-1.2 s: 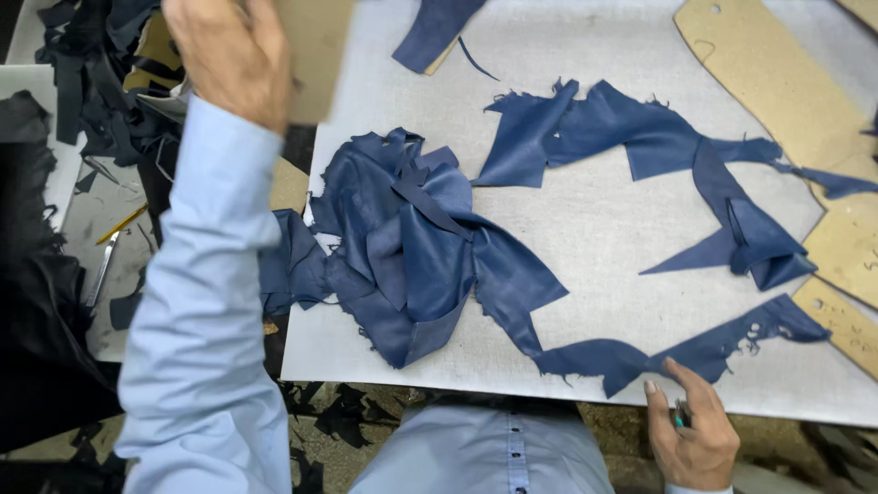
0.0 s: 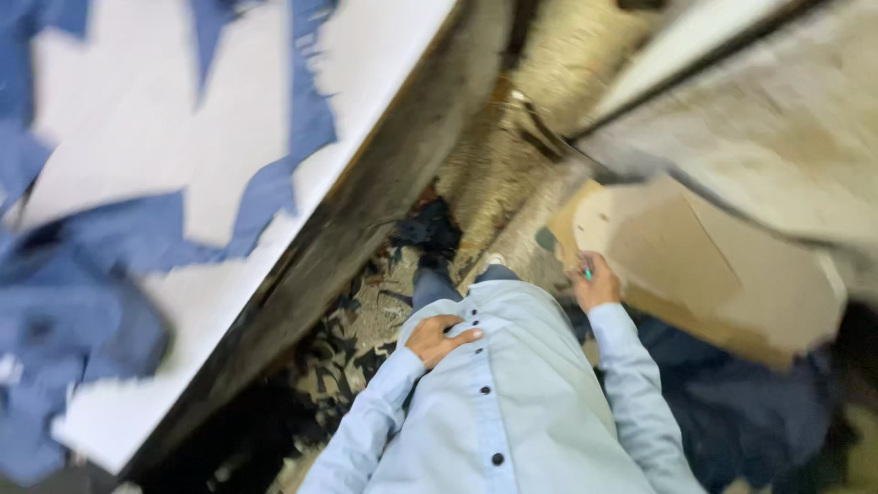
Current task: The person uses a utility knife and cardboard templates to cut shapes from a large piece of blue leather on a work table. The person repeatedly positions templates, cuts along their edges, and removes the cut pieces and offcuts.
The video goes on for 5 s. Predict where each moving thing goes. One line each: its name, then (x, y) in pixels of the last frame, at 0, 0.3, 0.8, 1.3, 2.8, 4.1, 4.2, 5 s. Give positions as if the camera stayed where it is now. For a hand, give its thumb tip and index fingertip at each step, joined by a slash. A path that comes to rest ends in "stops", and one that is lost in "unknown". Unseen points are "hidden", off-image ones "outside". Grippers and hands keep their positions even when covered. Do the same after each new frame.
large blue leather piece: (75, 309) (75, 309) (58, 291) (92, 96) outside (234, 178) (198, 179) (185, 189)
green-handled utility knife: (587, 272) (477, 184) (197, 183) hidden outside (374, 17) (377, 21) (255, 91)
brown cardboard template: (658, 254) (535, 275) hidden hidden hidden hidden hidden hidden
left hand: (477, 335)/(460, 321) (419, 306)/(408, 286) (164, 312)/(120, 316) (234, 154)/(206, 133) outside (176, 270)/(157, 285) (176, 259)/(149, 274) outside
right hand: (564, 258)/(575, 242) (453, 189)/(451, 166) (193, 203)/(190, 176) outside outside unknown

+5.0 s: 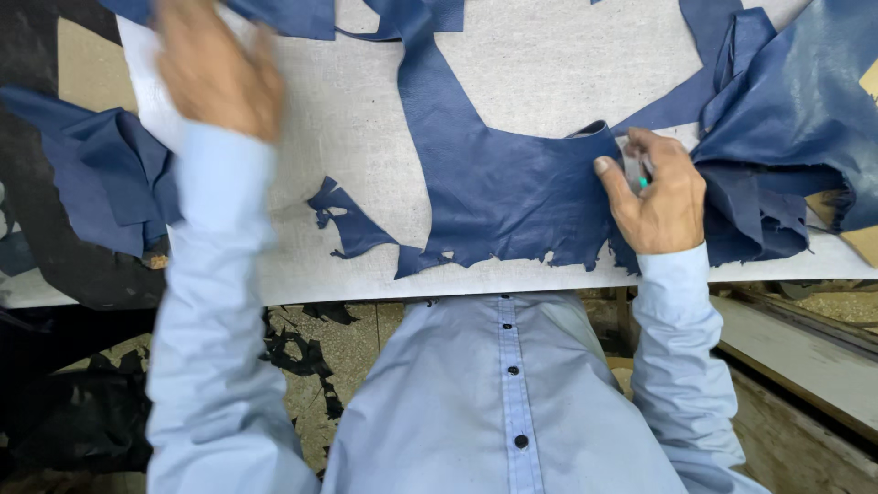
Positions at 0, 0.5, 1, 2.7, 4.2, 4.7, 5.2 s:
large blue leather piece: (521, 192) (512, 162) (474, 152) (523, 74) (522, 158) stops
green-handled utility knife: (642, 177) (625, 148) (599, 192) (664, 263) (756, 265) (647, 96) (707, 105)
left hand: (267, 28)/(219, 32) (425, 142)/(405, 140) (391, 210)/(349, 167) (195, 53)/(108, 2) (406, 230)/(408, 196) (568, 236)/(550, 143) (596, 242)/(572, 131)
right hand: (605, 164)/(632, 143) (573, 141)/(598, 122) (563, 194)/(591, 171) (631, 227)/(655, 206) (714, 238)/(748, 226) (597, 98)/(635, 94) (668, 93)/(700, 78)

